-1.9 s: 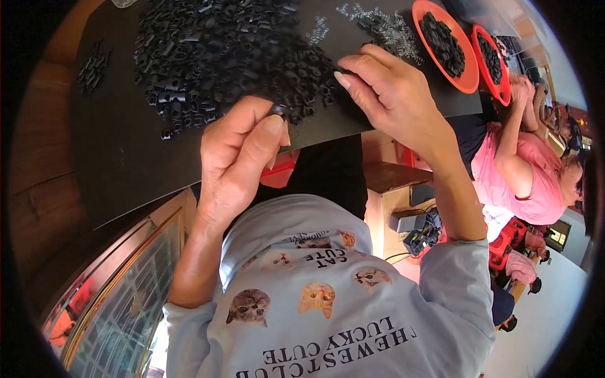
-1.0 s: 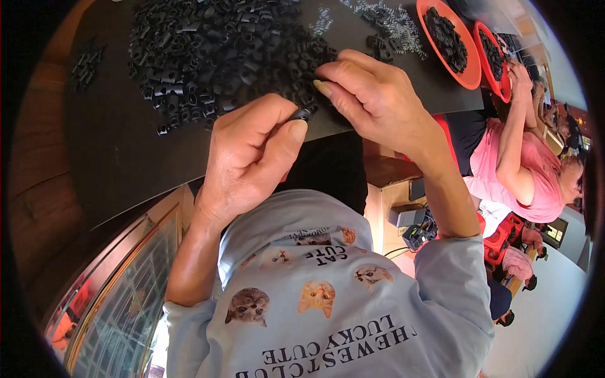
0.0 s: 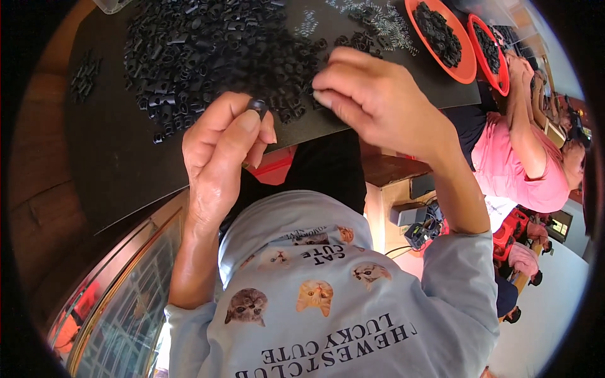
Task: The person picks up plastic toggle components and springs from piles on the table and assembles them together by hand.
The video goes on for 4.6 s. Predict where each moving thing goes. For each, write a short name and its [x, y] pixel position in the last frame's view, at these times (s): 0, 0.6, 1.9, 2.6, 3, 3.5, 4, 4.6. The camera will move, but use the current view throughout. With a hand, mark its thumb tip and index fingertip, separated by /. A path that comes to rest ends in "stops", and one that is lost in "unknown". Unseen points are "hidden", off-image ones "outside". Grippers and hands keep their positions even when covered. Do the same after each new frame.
black plastic toggle housing: [257, 107] [261, 109] [272, 111] [274, 110] [273, 109] [274, 106] [278, 104] [276, 84]
left hand: [248, 112]/[264, 120] [255, 113]/[271, 122] [263, 114]/[280, 122] [275, 115]/[284, 117] [270, 118]/[280, 116] [271, 116]/[282, 112] [275, 115]/[284, 110] [266, 101]/[278, 107]
right hand: [327, 100]/[332, 90] [321, 100]/[330, 91] [295, 96]/[285, 99] [294, 101]/[292, 108] [288, 106]/[297, 105] [292, 98]/[290, 97] [291, 99]/[291, 92] [286, 103]/[303, 89]

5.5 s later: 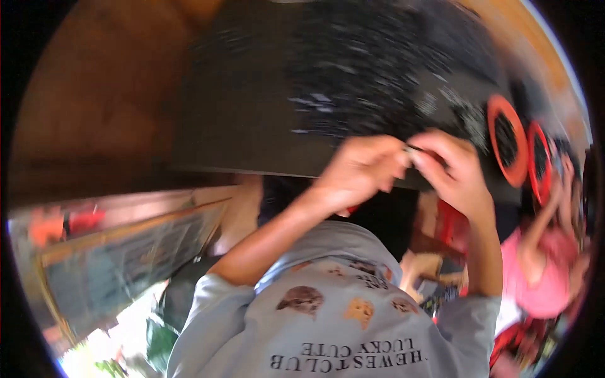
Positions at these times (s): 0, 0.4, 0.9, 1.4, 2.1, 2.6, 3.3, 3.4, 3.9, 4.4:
left hand: [400, 157]/[397, 172] [420, 159]/[410, 160] [432, 163]/[418, 167] [424, 162]/[412, 165] [415, 156]/[410, 166] [414, 151]/[408, 163] [417, 145]/[415, 158] [416, 147]/[415, 161] [407, 149]/[412, 162] [422, 147]/[419, 162]
right hand: [415, 154]/[415, 145] [440, 129]/[432, 121] [461, 128]/[451, 118] [440, 143]/[431, 138] [436, 147]/[431, 146] [422, 153]/[421, 155] [414, 174]/[432, 151] [417, 173]/[432, 155] [431, 166]/[443, 160] [421, 171]/[432, 157]

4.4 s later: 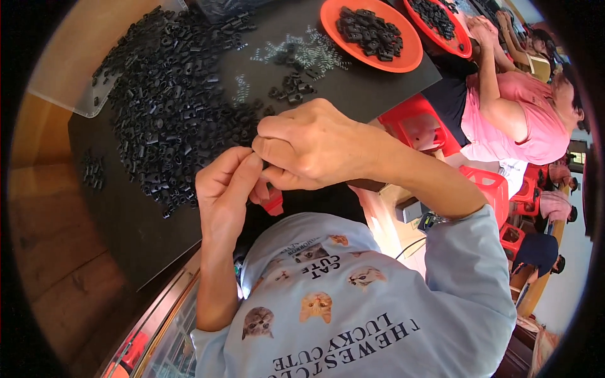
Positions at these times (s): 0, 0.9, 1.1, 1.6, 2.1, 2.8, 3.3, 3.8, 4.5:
black plastic toggle housing: hidden hidden hidden hidden [258, 122] [238, 140] [227, 140] [224, 141] [217, 138]
left hand: [253, 151]/[267, 161] [250, 155]/[248, 145] [249, 162]/[247, 152] [252, 162]/[250, 156] [246, 126]/[264, 138] [230, 146]/[247, 147] [218, 145]/[236, 145] [217, 149]/[232, 140] [206, 146]/[229, 141]
right hand: [276, 166]/[273, 148] [281, 92]/[279, 79] [276, 76]/[271, 67] [283, 85]/[277, 77] [266, 129]/[258, 112] [264, 38]/[266, 37] [242, 43]/[245, 39] [261, 31]/[261, 31] [234, 82]/[224, 81]

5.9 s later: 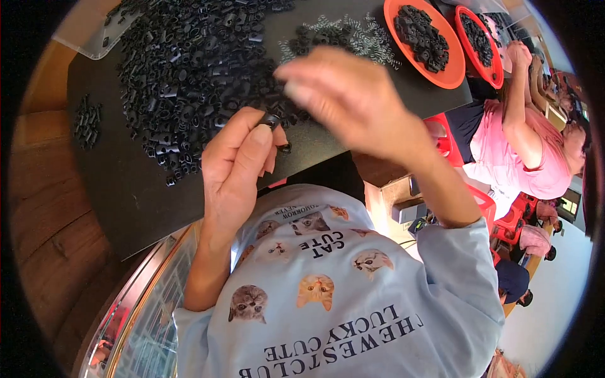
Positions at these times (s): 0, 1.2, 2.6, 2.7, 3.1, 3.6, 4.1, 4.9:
black plastic toggle housing: [269, 121] [262, 117] [274, 120] [273, 122] [268, 107] [281, 107] [286, 111] hidden
left hand: [262, 127]/[280, 132] [249, 122]/[272, 121] [267, 123]/[288, 133] [263, 124]/[286, 132] [258, 118]/[281, 120] [268, 111]/[289, 122] [281, 111]/[297, 125] [320, 112]/[319, 112]
right hand: [296, 94]/[294, 81] [282, 87]/[272, 78] [289, 113]/[292, 114] [288, 115]/[290, 116] [278, 117]/[291, 104] [295, 116]/[288, 81] [302, 120]/[306, 98] [430, 47]/[438, 35]

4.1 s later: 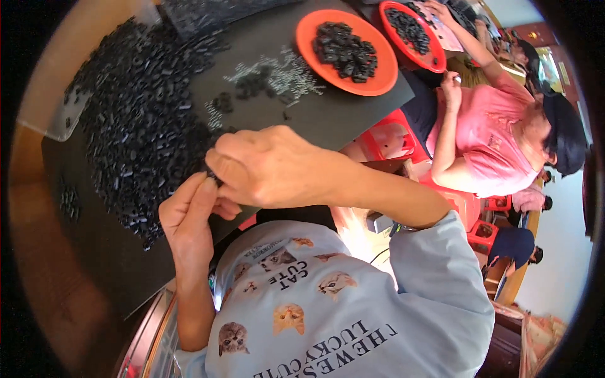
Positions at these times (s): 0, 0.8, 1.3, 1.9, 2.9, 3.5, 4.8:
left hand: [209, 179]/[227, 185] [243, 169]/[244, 168] [241, 185]/[240, 186] [234, 191]/[230, 195] [234, 197]/[229, 203] [234, 197]/[228, 202] [229, 193]/[226, 196]
right hand: [230, 180]/[226, 162] [351, 60]/[359, 44] [261, 176]/[261, 139] [242, 111]/[236, 105] [234, 110]/[228, 101] [229, 82]/[220, 76] [215, 93]/[207, 87]

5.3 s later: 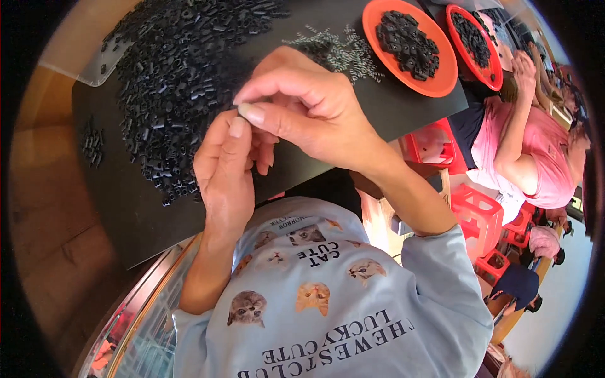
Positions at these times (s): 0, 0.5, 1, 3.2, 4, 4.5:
black plastic toggle housing: hidden [267, 139] [276, 137] [274, 144] [272, 149] [275, 152]
left hand: [234, 117]/[266, 113] [257, 142]/[277, 141] [274, 144]/[279, 146] [267, 150]/[280, 155] [261, 152]/[277, 157] [264, 154]/[280, 161]
right hand: [254, 113]/[245, 107] [361, 76]/[359, 66] [353, 76]/[352, 70] [299, 97]/[310, 84] [295, 138]/[283, 135] [289, 143]/[286, 144]

